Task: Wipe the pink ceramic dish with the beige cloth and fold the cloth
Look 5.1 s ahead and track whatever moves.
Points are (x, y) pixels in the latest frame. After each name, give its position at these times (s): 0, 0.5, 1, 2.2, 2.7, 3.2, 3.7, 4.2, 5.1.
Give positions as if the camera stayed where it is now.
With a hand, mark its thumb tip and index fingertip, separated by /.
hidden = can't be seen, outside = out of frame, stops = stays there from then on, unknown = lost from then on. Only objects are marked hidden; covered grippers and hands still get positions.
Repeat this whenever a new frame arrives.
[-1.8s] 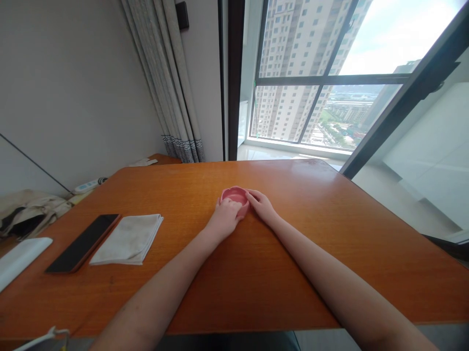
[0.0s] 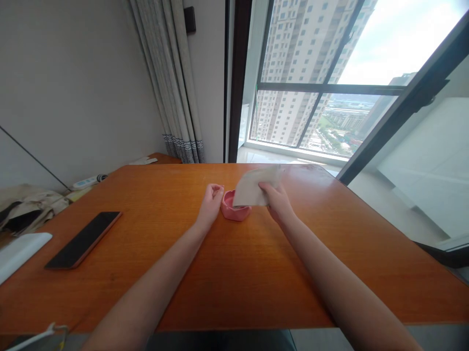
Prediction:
pink ceramic dish: (234, 207) (233, 205) (222, 193) (225, 194) (227, 194) (229, 192) (228, 193) (228, 194) (225, 196)
beige cloth: (256, 187) (244, 202) (239, 198) (237, 205) (239, 204) (241, 204) (239, 205) (239, 204) (234, 208)
left hand: (224, 189)/(222, 188) (227, 202)/(227, 195) (220, 199)/(217, 191) (221, 198)/(214, 190) (227, 199)/(214, 187) (230, 202)/(213, 183) (230, 204)/(213, 182) (230, 206)/(212, 184) (225, 202)/(208, 185)
right hand: (259, 184)/(256, 180) (238, 218)/(241, 213) (237, 209)/(229, 205) (231, 213)/(223, 213) (236, 210)/(229, 211) (234, 210)/(230, 210) (233, 213)/(229, 212) stops

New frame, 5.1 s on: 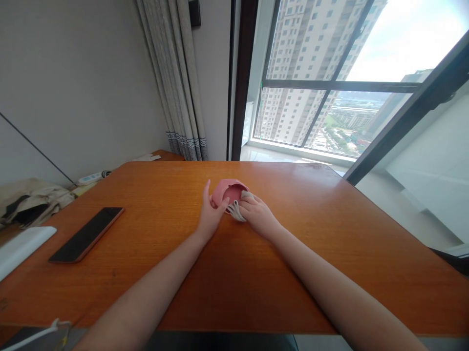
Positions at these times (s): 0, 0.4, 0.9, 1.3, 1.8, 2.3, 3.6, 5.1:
beige cloth: (239, 207) (241, 205) (256, 194) (246, 199) (241, 203) (241, 203) (243, 199) (247, 195)
left hand: (230, 201)/(211, 182) (233, 202)/(218, 179) (219, 195)/(216, 185) (223, 196)/(220, 189) (229, 197)/(220, 195) (220, 193)/(218, 191) (220, 191)/(224, 190) (221, 192)/(224, 188)
right hand: (239, 211)/(235, 212) (240, 209)/(234, 209) (254, 201)/(249, 189) (246, 208)/(237, 190) (234, 215)/(230, 210) (231, 215)/(229, 211) (233, 218)/(230, 220) (228, 219)/(226, 211)

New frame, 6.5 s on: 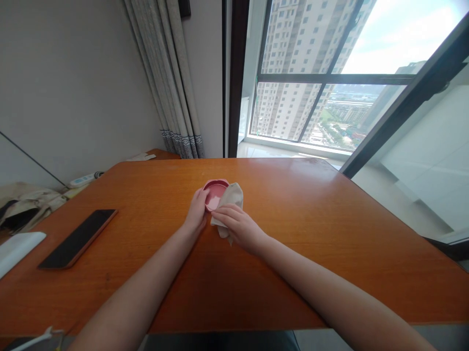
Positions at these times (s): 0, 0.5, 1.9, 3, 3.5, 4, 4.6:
pink ceramic dish: (216, 195) (231, 206) (235, 200) (237, 207) (238, 209) (239, 199) (225, 198)
beige cloth: (229, 205) (249, 199) (253, 196) (253, 195) (250, 194) (254, 189) (244, 205)
left hand: (209, 189)/(212, 189) (225, 195)/(231, 194) (231, 197)/(225, 187) (228, 195)/(230, 192) unknown
right hand: (226, 223)/(211, 214) (252, 195)/(247, 177) (249, 191)/(244, 180) (247, 190)/(241, 183) (247, 191)/(241, 184) (250, 189)/(244, 181) (246, 191)/(238, 186)

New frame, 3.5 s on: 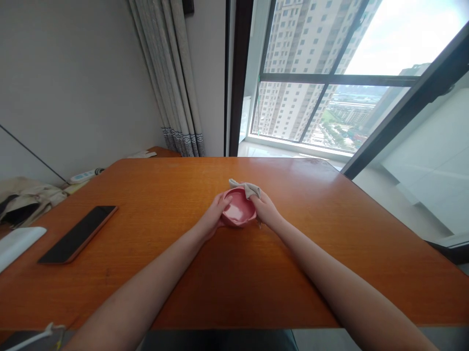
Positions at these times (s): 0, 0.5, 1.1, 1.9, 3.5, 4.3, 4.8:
pink ceramic dish: (238, 207) (240, 197) (226, 196) (232, 202) (275, 184) (301, 187) (304, 187)
beige cloth: (251, 192) (255, 187) (244, 203) (251, 196) (226, 217) (226, 217) (230, 212)
right hand: (248, 189)/(242, 182) (251, 187)/(245, 179) (246, 189)/(239, 184) (248, 188)/(244, 186) (282, 180)/(279, 176) (314, 183)/(311, 182) (260, 189)/(260, 170)

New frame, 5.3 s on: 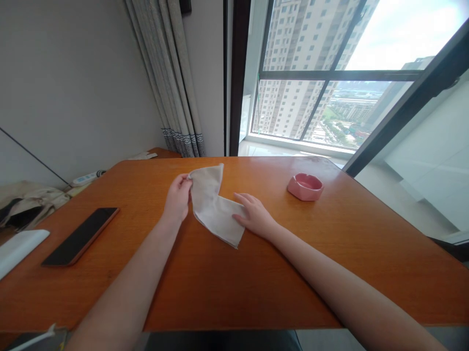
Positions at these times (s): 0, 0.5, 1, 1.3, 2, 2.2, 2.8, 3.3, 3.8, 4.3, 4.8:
beige cloth: (215, 207) (223, 207) (221, 214) (221, 213) (215, 209) (220, 208) (229, 209) (242, 218) (288, 226) (343, 236) (343, 236)
left hand: (193, 181)/(193, 179) (187, 197)/(188, 193) (199, 205)/(193, 207) (199, 208)/(196, 197) (204, 194)/(199, 177) (236, 216)/(248, 206) (238, 214)/(239, 197) (216, 205)/(213, 195) (220, 212)/(221, 201) (227, 215)/(234, 211) (226, 218)/(235, 214)
right hand: (235, 214)/(233, 196) (251, 202)/(246, 195) (236, 213)/(239, 199) (238, 210)/(247, 196) (235, 216)/(232, 205) (238, 215)/(233, 208) (248, 199)/(241, 194) (247, 218)/(254, 224) unknown

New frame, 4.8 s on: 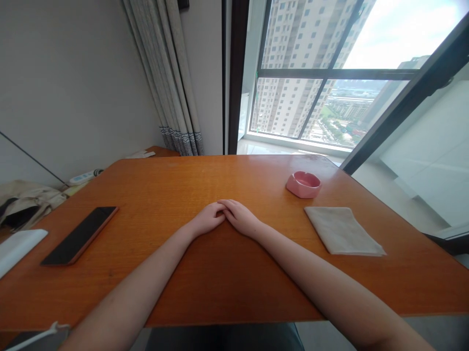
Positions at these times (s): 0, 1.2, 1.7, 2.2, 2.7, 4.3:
pink ceramic dish: (303, 184) (277, 181) (218, 195) (149, 184) (146, 188) (142, 187)
beige cloth: (341, 230) (341, 230) (341, 230) (341, 230) (328, 232) (102, 241)
left hand: (227, 215)/(236, 212) (226, 211)/(233, 202) (217, 212)/(212, 209) (161, 192)/(153, 194) (158, 195)/(151, 192) (148, 216)/(155, 212)
right hand: (224, 210)/(217, 203) (274, 190)/(277, 189) (232, 214)/(228, 199) (250, 202)/(247, 184) (313, 214)/(306, 210) (239, 203)/(239, 197)

